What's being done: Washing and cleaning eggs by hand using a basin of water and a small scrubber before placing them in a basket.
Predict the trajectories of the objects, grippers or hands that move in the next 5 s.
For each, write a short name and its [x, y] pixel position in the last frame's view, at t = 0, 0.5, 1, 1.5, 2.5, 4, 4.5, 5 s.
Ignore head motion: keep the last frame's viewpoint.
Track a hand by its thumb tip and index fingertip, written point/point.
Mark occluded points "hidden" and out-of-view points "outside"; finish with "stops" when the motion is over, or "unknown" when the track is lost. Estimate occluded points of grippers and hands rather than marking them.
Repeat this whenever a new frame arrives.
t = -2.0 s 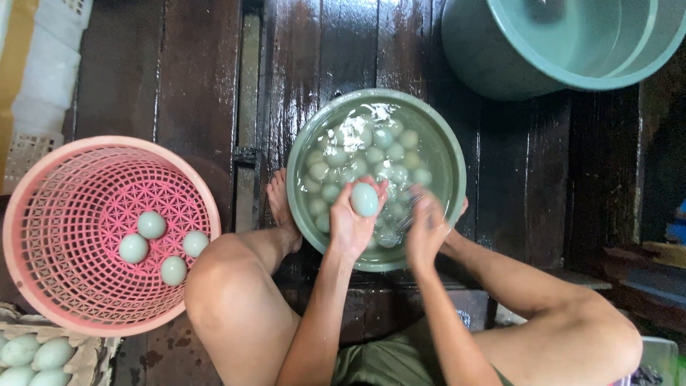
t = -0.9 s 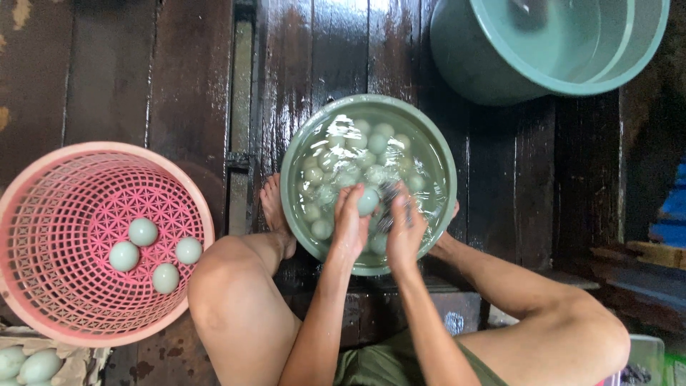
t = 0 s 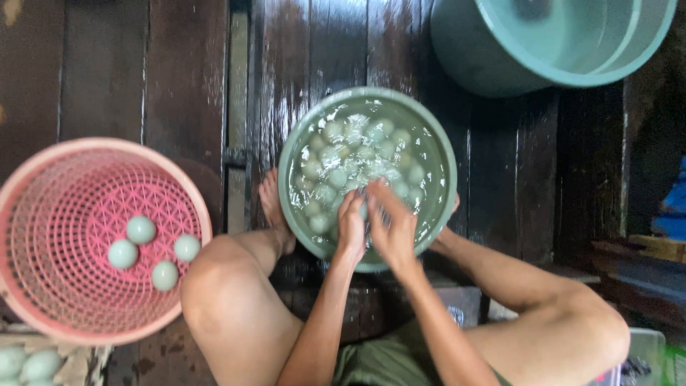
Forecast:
steel wool scrubber: [384, 214] [416, 183] [382, 209] [351, 206] [408, 178] [375, 201] [413, 183] [416, 209]
left hand: [358, 202]/[369, 193] [355, 193]/[369, 185] [355, 192]/[357, 183] [338, 184]/[357, 182] [346, 189]/[374, 191] [321, 190]/[330, 195] [327, 189]/[363, 192] [369, 196]/[374, 185]
right hand: [369, 206]/[363, 192] [409, 175]/[409, 167] [397, 195]/[385, 192] [353, 212]/[346, 197] [401, 176]/[403, 166] [361, 199]/[356, 202] [409, 174]/[412, 169] [414, 185]/[403, 189]

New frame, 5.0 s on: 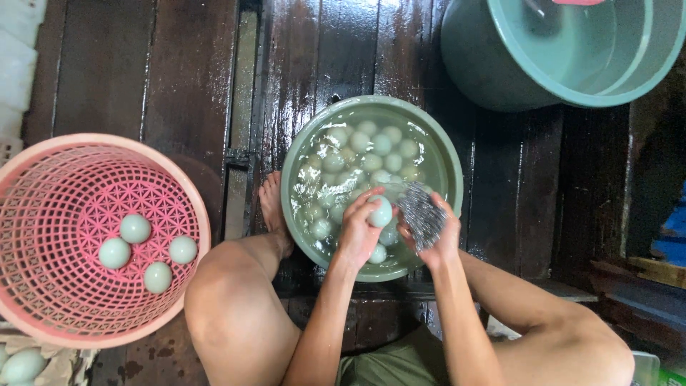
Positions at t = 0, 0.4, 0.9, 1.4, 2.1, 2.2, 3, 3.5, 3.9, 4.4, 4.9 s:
pale blue-green egg: [378, 211] [379, 211] [379, 211] [373, 204] [376, 200] [371, 199] [383, 204] [390, 208] [381, 205] [379, 208] [365, 198]
steel wool scrubber: [421, 216] [403, 199] [397, 208] [384, 229] [398, 192] [397, 195] [376, 226] [437, 228] [432, 231] [413, 211] [393, 207]
left hand: [374, 200]/[379, 188] [376, 195]/[386, 200] [354, 197]/[376, 200] [357, 189]/[379, 196] [351, 189]/[374, 179] [353, 187]/[374, 177] [379, 187]/[388, 187] [369, 200]/[390, 186] [362, 194]/[391, 193] [360, 189]/[381, 187] [378, 189]/[370, 177]
right hand: [421, 191]/[409, 193] [387, 197]/[388, 197] [386, 204]/[378, 198] [387, 215]/[379, 207] [385, 188]/[396, 177] [387, 193]/[390, 187] [373, 199]/[373, 196] [442, 211]/[437, 209] [436, 217]/[435, 212] [407, 206]/[413, 199] [401, 198]/[400, 185]

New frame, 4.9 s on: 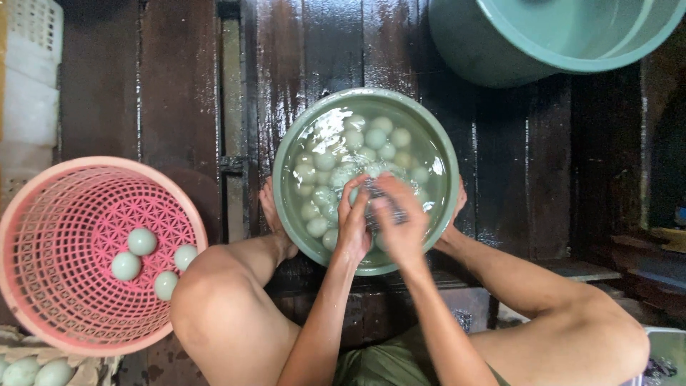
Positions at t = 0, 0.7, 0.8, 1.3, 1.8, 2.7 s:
pale blue-green egg: [357, 197] [381, 229] [381, 229] [382, 230] [386, 225] [154, 231]
steel wool scrubber: [383, 204] [386, 198] [376, 222] [383, 199] [403, 199] [418, 222]
left hand: [368, 187]/[361, 176] [365, 202]/[371, 198] [361, 197]/[374, 195] [366, 205]/[377, 200] [376, 202]/[393, 210] [174, 228]/[151, 221]
right hand: [390, 194]/[388, 180] [383, 190]/[379, 191] [379, 194]/[375, 193] [384, 193]/[377, 191] [412, 181]/[402, 176] [430, 203]/[423, 198]

